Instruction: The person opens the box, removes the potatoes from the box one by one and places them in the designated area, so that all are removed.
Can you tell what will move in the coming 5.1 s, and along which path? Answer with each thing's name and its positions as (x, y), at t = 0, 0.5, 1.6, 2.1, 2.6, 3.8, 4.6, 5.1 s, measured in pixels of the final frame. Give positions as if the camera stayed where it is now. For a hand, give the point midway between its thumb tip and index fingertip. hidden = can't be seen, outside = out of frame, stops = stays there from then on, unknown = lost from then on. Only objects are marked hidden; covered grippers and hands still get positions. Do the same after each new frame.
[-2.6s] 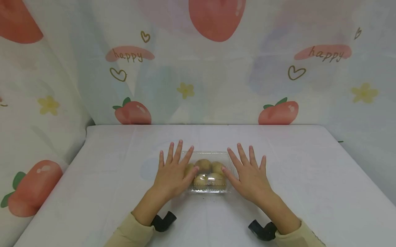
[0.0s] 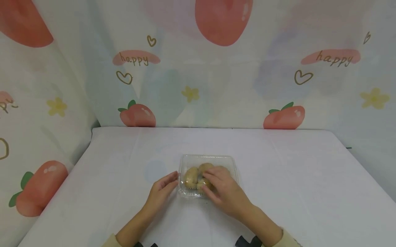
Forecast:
left hand: (185, 176) (184, 179) (186, 185) (186, 187) (185, 189) stops
right hand: (209, 181) (203, 182) (195, 181) (192, 185) (190, 185) stops

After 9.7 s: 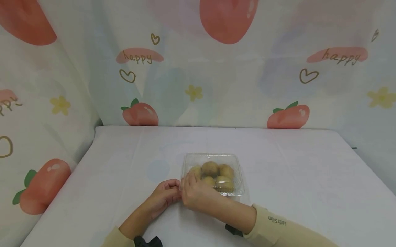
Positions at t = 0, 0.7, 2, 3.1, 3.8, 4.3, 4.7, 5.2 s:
right hand: (192, 182) (193, 182) (197, 179) (215, 184) (226, 186) (232, 186) stops

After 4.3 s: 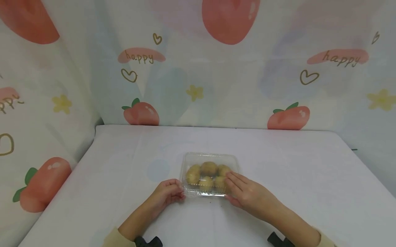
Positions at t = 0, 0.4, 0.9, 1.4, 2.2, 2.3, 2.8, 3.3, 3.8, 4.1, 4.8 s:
left hand: (189, 189) (191, 189) (194, 191) (209, 194) (228, 195) (229, 196) (234, 196) stops

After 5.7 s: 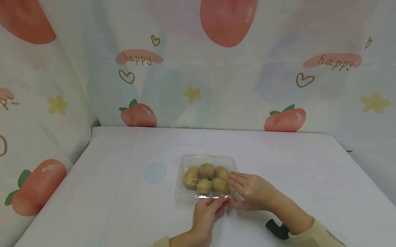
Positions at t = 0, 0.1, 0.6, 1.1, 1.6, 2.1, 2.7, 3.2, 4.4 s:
clear plastic clamshell box: (207, 177) (207, 177) (207, 177) (207, 176) (208, 175) (208, 170) (208, 167) stops
left hand: (232, 197) (232, 197) (231, 197) (232, 199) (232, 198) (232, 198) (232, 197) (226, 197) (198, 192)
right hand: (236, 186) (236, 186) (235, 186) (240, 175) (242, 161) (241, 148) (239, 148) stops

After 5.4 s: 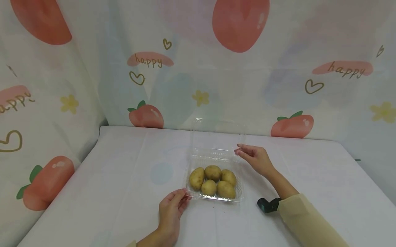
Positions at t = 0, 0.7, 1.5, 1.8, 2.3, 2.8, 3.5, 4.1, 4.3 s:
right hand: (244, 150) (243, 152) (242, 153) (242, 154) stops

